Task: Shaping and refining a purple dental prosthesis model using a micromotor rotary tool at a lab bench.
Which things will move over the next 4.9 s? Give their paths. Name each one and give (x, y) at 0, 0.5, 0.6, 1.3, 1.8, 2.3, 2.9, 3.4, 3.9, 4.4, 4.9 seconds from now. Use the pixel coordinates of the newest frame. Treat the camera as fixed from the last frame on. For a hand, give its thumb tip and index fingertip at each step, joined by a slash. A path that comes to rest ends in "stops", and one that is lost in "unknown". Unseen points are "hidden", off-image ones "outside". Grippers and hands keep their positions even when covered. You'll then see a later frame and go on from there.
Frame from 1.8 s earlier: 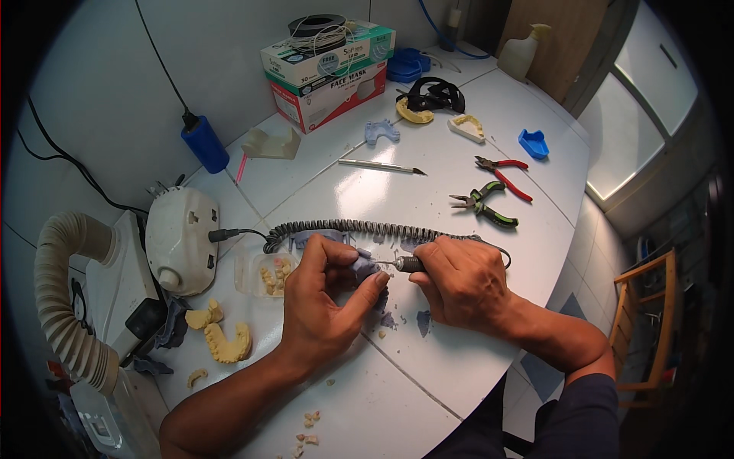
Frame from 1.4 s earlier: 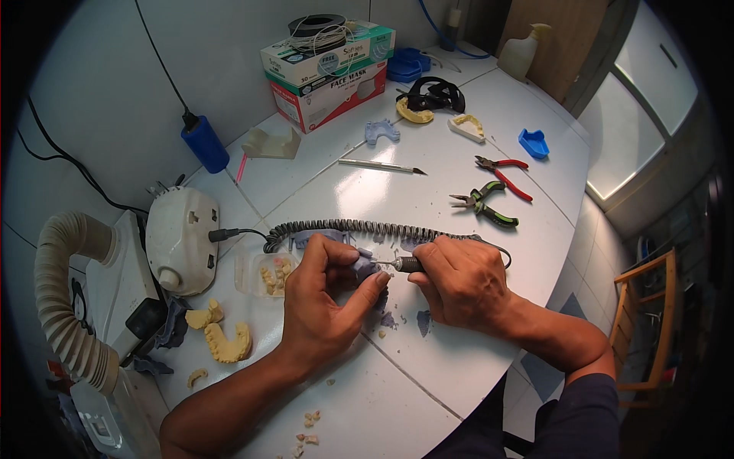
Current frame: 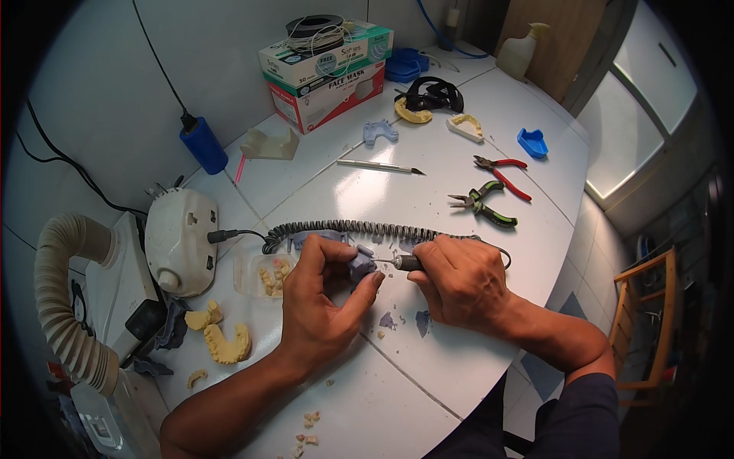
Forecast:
black micromotor handpiece with coiled cord: (427, 263) (427, 261) (428, 262) (435, 239) (442, 237) (432, 159) (292, 128) (280, 136) stops
purple dental model half: (364, 269) (363, 267) (363, 268) (359, 256) (368, 258) (381, 267) (401, 278) (413, 299) (362, 251) (351, 254) (354, 237)
purple dental model half: (313, 235) (313, 235) (313, 235) (313, 235) (313, 235) (313, 235) (313, 235) (313, 235) (350, 165) (363, 188) (382, 191)
left hand: (376, 277)/(349, 260) (376, 277)/(350, 258) (376, 276)/(349, 258) (375, 260)/(360, 236) (385, 262)/(367, 244) (395, 272)/(381, 247) (416, 279)/(400, 254) (423, 306)/(412, 271) (385, 265)/(363, 234) (359, 264)/(331, 242) (369, 271)/(340, 239)
right hand: (408, 271)/(424, 258) (407, 271)/(426, 260) (408, 271)/(427, 260) (423, 247)/(414, 220) (422, 248)/(417, 220) (415, 151)/(423, 144) (293, 134)/(284, 128) (355, 175)/(352, 166) (366, 193)/(366, 167) (376, 216)/(365, 168) (401, 189)/(371, 159)

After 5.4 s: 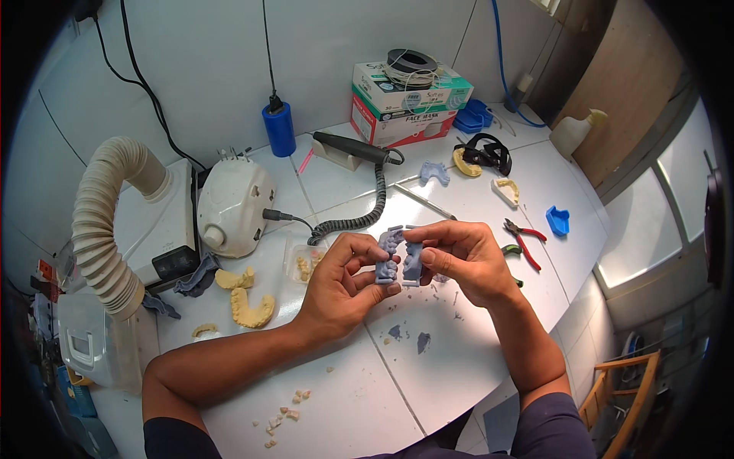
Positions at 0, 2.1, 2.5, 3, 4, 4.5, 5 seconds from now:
purple dental model half: (388, 255) (389, 250) (386, 257) (386, 260) (382, 263) (384, 280) (380, 275)
purple dental model half: (413, 259) (402, 252) (403, 255) (403, 257) (401, 259) (402, 263) (386, 256)
left hand: (393, 291)/(385, 257) (389, 281)/(385, 253) (380, 272)/(372, 226) (381, 275)/(377, 224) (385, 279)/(368, 237) (393, 295)/(373, 237) (388, 291)/(369, 248)
right hand: (423, 254)/(406, 234) (411, 252)/(417, 208) (409, 261)/(401, 224) (409, 267)/(397, 225) (408, 259)/(406, 248) (412, 281)/(399, 252) (403, 295)/(396, 237)

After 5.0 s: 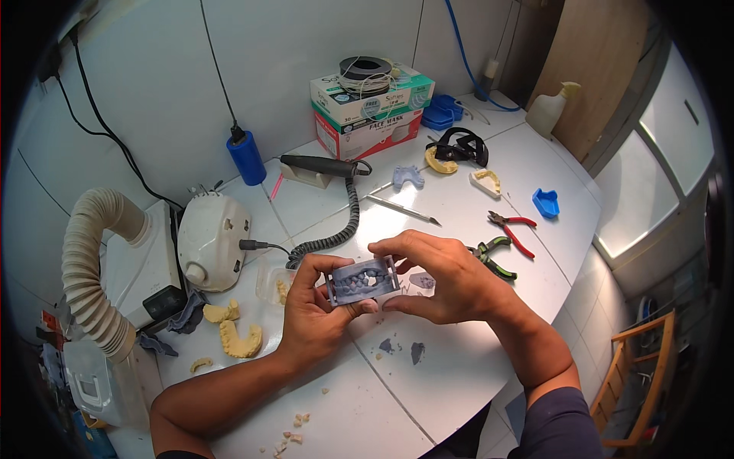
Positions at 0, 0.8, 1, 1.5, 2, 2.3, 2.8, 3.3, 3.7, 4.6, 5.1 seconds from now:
left hand: (375, 305)/(348, 264) (383, 311)/(365, 272) (384, 309)/(369, 271) (382, 307)/(366, 265) stops
right hand: (391, 307)/(372, 249) (398, 298)/(377, 259) (397, 298)/(380, 259) (401, 284)/(383, 264) (400, 284)/(380, 267) (400, 283)/(382, 269) (397, 281)/(386, 272) (393, 290)/(378, 271) (395, 292)/(378, 274) (394, 288)/(380, 272) (396, 291)/(386, 266)

